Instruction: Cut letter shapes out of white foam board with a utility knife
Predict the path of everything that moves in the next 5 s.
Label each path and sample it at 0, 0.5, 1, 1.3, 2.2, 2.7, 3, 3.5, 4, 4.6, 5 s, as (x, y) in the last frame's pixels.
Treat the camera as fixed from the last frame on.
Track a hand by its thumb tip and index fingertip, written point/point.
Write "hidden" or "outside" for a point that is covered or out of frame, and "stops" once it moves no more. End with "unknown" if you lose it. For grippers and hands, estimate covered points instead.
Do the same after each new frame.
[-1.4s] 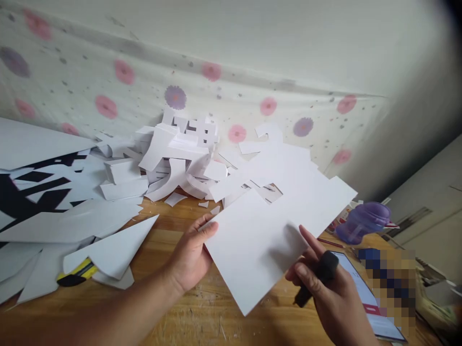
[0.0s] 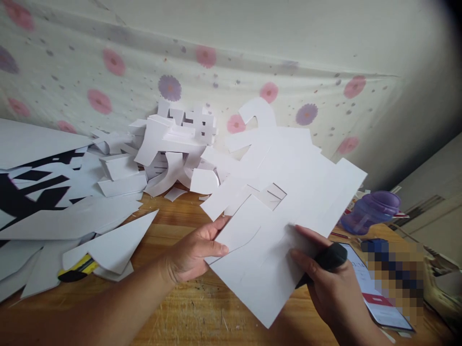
white foam board with cut letter shape: (278, 205) (262, 189) (263, 205) (272, 212) (276, 209) (277, 209) (276, 211) (276, 209) (276, 209) (275, 209) (270, 208)
black utility knife: (325, 261) (353, 263) (345, 288) (347, 294) (318, 288) (299, 265) (298, 267) (295, 268) (293, 269) (285, 274) (276, 276)
left hand: (234, 249)/(246, 225) (221, 222)/(226, 214) (223, 222)/(225, 215) (228, 224)/(230, 221) (232, 232)/(235, 221) (232, 232)/(236, 221) (232, 233)/(236, 222) (232, 233)/(235, 223) (232, 233)/(236, 223) (233, 233)/(237, 222) (231, 228)/(235, 217)
right hand: (295, 248)/(295, 231) (327, 245)/(320, 233) (313, 271)/(312, 273) (305, 282)/(302, 273) (284, 257)/(290, 236) (281, 251)/(285, 232) (279, 251)/(282, 232) (278, 253)/(282, 233) (277, 253)/(280, 233) (273, 253)/(276, 239) (266, 250)/(267, 238)

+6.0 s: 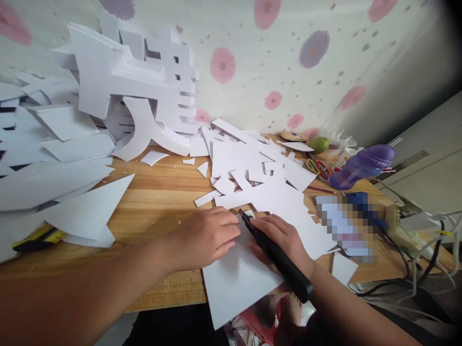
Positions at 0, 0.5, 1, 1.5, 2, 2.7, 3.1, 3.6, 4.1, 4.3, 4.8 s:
white foam board with cut letter shape: (266, 221) (263, 216) (261, 216) (262, 217) (263, 220) (265, 220) (262, 225) (259, 225) (261, 226) (266, 231) (274, 234)
black utility knife: (278, 257) (280, 253) (276, 259) (281, 270) (287, 277) (302, 288) (336, 262) (289, 286) (304, 307) outside (348, 243)
left hand: (231, 236)/(232, 238) (234, 270)/(239, 236) (237, 279)/(240, 233) (238, 279)/(239, 234) (235, 279)/(240, 234) (235, 279)/(240, 236) (231, 280)/(239, 237) (227, 241)/(236, 219) (237, 231)/(229, 212) (245, 253)/(224, 224) (256, 313)/(271, 286)
right hand: (253, 241)/(250, 224) (255, 232)/(251, 218) (255, 238)/(247, 224) (261, 245)/(249, 230) (266, 254)/(253, 238) (275, 263)/(259, 249) (287, 242)/(278, 226) (272, 286)/(265, 258) (298, 295)/(285, 275) outside/(342, 331) (313, 239)/(333, 204)

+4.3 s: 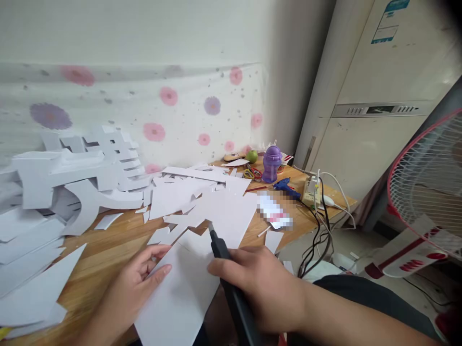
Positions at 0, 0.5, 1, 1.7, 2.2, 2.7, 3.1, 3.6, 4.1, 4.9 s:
white foam board with cut letter shape: (199, 240) (187, 238) (181, 242) (178, 235) (177, 236) (178, 236) (177, 236) (178, 233) (179, 235) (185, 242)
black utility knife: (232, 286) (236, 223) (237, 214) (226, 240) (222, 241) (220, 242) (215, 247) (212, 254) (224, 275) (229, 239)
left hand: (172, 261)/(167, 250) (178, 298)/(186, 273) (184, 292)/(188, 266) (193, 304)/(196, 262) (191, 305)/(196, 263) (190, 307)/(196, 263) (190, 305)/(196, 262) (192, 302)/(198, 263) (183, 274)/(192, 260) (180, 256)/(184, 246)
right hand: (229, 297)/(209, 273) (220, 230)/(222, 202) (216, 214)/(219, 202) (212, 248)/(209, 235) (210, 248)/(204, 237) (209, 249)/(202, 237) (207, 251)/(197, 237) (205, 260)/(196, 246) (215, 280)/(217, 270) (219, 232)/(219, 219)

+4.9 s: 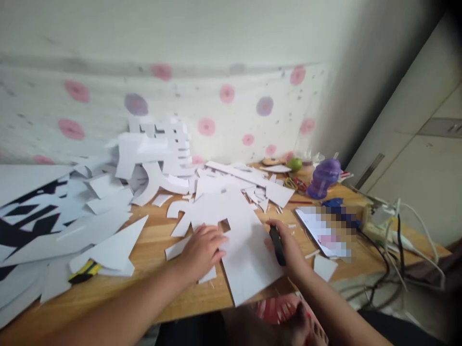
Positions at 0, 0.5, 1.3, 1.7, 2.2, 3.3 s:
white foam board with cut letter shape: (231, 233) (246, 196) (236, 186) (228, 188) (227, 188) (232, 187)
black utility knife: (277, 244) (328, 236) (315, 219) (295, 218) (293, 216) (297, 221)
left hand: (224, 244)/(230, 237) (236, 298)/(241, 288) (236, 226)/(238, 206) (229, 215)/(233, 204) (229, 215)/(230, 206) (229, 224)/(234, 212)
right hand: (267, 234)/(266, 220) (294, 219)/(302, 208) (277, 209)/(273, 203) (264, 202)/(269, 199) (263, 203)/(266, 202) (266, 208)/(272, 206)

